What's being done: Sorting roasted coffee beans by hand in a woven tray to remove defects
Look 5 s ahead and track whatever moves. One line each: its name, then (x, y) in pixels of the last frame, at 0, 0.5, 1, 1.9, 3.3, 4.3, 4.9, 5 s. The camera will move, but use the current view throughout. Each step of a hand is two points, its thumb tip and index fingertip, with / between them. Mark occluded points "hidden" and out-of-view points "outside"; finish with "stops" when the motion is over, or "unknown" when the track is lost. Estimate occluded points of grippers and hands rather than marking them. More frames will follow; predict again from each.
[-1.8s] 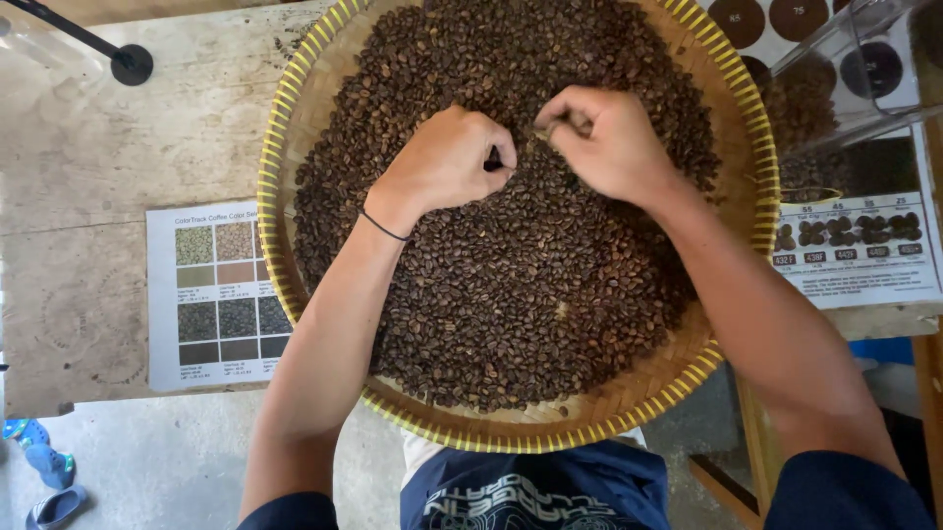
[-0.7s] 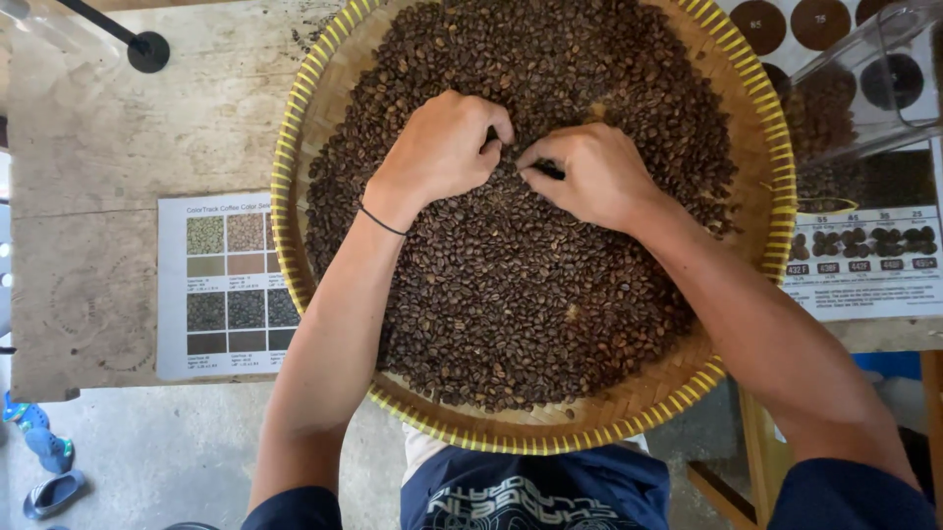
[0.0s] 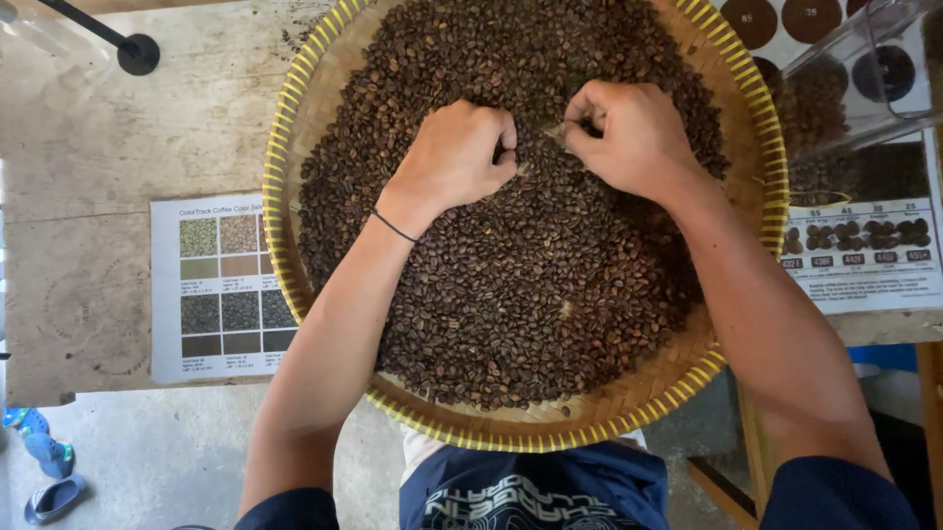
left hand: (498, 158)/(505, 153) (496, 74)/(487, 106) (450, 72)/(470, 69) (536, 242)/(549, 240) (469, 94)/(485, 90) (522, 123)/(563, 127) (424, 39)/(434, 73) (428, 37)/(435, 72)
right hand: (564, 130)/(571, 125) (577, 128)/(580, 120) (491, 234)/(481, 222) (593, 103)/(576, 115) (555, 271)/(541, 270) (541, 147)/(530, 156) (534, 206)/(522, 199) (524, 202)/(505, 203)

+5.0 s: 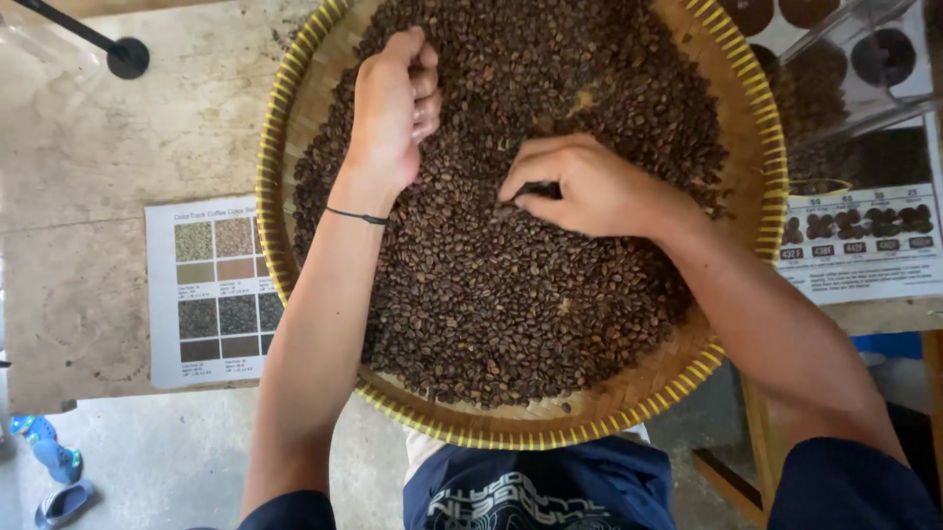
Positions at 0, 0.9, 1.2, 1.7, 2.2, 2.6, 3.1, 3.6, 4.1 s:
left hand: (418, 34)/(426, 69) (498, 80)/(516, 112) (494, 70)/(524, 94) (490, 83)/(486, 104) (442, 65)/(469, 62) (422, 57)/(445, 50) (405, 42)/(426, 38) (416, 64)/(420, 64) (424, 83)/(428, 81)
right hand: (519, 198)/(500, 200) (584, 67)/(584, 45) (568, 69)/(570, 66) (588, 26)/(577, 20) (552, 54)/(549, 42) (571, 59)/(555, 53) (473, 135)/(450, 93) (526, 166)/(520, 164) (560, 109)/(542, 124)

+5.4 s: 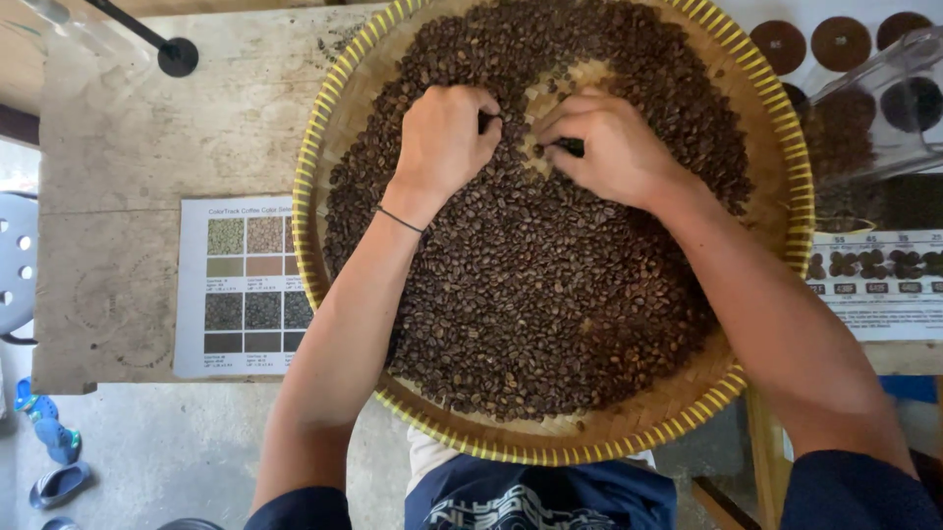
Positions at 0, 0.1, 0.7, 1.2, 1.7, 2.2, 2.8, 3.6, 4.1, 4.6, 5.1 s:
left hand: (492, 118)/(494, 110) (486, 117)/(489, 114) (494, 93)/(479, 96) (515, 120)/(486, 139) (462, 73)/(476, 92) (457, 86)/(481, 115) (491, 196)/(512, 200) (475, 189)/(487, 189) (480, 173)/(490, 179) (487, 94)/(476, 121) (493, 82)/(515, 106)
right hand: (547, 153)/(535, 143) (549, 152)/(542, 142) (551, 187)/(537, 188) (545, 192)/(539, 189) (481, 228)/(455, 210) (536, 180)/(525, 166) (546, 224)/(537, 212) (551, 165)/(554, 161) (540, 156)/(530, 151) (509, 175)/(499, 169) (528, 119)/(526, 115)

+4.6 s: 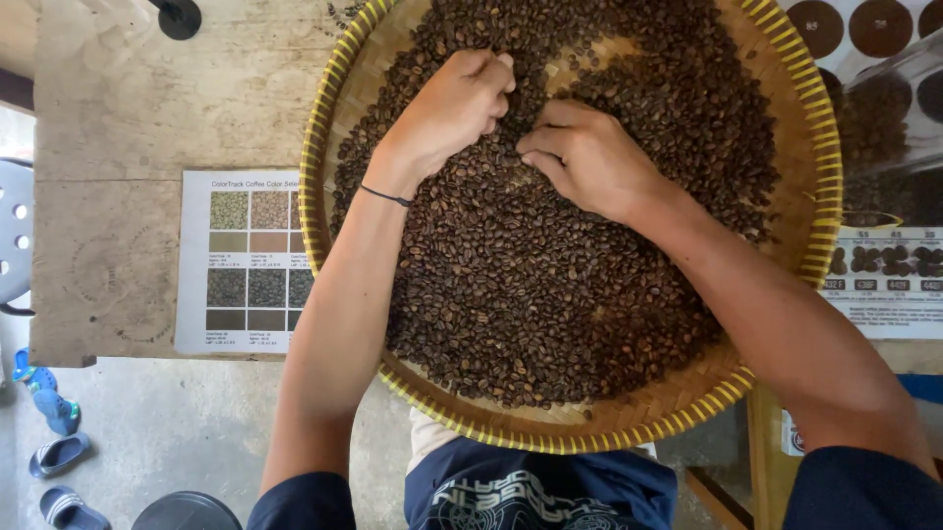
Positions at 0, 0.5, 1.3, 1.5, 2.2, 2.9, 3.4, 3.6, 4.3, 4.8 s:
left hand: (512, 67)/(499, 96) (518, 55)/(540, 82) (493, 127)/(498, 131) (493, 144)/(498, 139) (502, 123)/(486, 140) (533, 54)/(517, 91) (526, 61)/(533, 90) (533, 65)/(535, 99) (542, 54)/(517, 104) (515, 63)/(541, 77)
right hand: (528, 155)/(518, 149) (555, 95)/(553, 91) (529, 156)/(518, 131) (543, 144)/(531, 135) (560, 140)/(549, 126) (548, 188)/(535, 182) (546, 191)/(545, 188) (551, 198)/(550, 194) (573, 140)/(560, 142) (602, 116)/(587, 98)

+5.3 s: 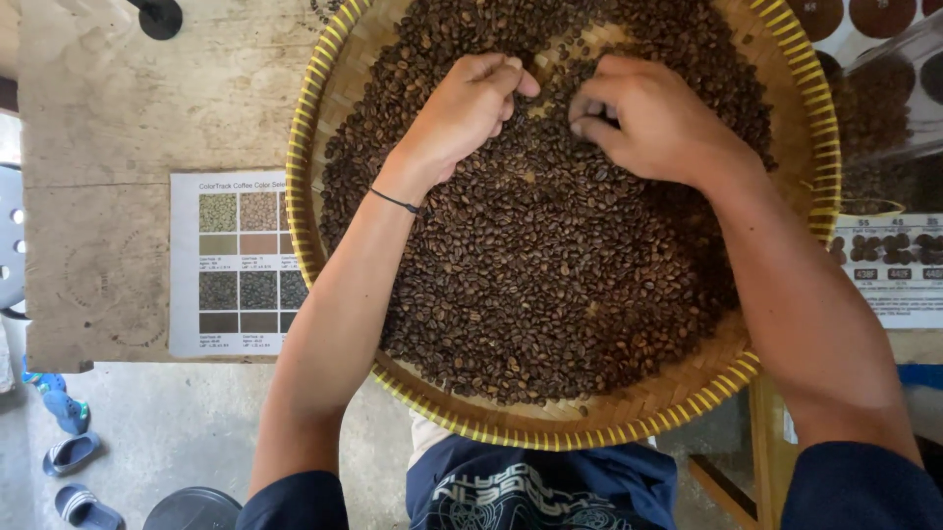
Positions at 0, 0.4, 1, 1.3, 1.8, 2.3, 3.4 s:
left hand: (516, 67)/(535, 97) (555, 89)/(577, 104) (589, 154)/(595, 155) (575, 83)/(580, 136) (556, 77)/(569, 129) (553, 65)/(546, 122) (509, 226)/(514, 222)
right hand: (579, 125)/(574, 123) (634, 153)/(624, 151) (632, 162)/(618, 155) (601, 127)/(606, 122) (587, 99)/(583, 91) (598, 209)/(576, 215) (560, 220)/(534, 198)

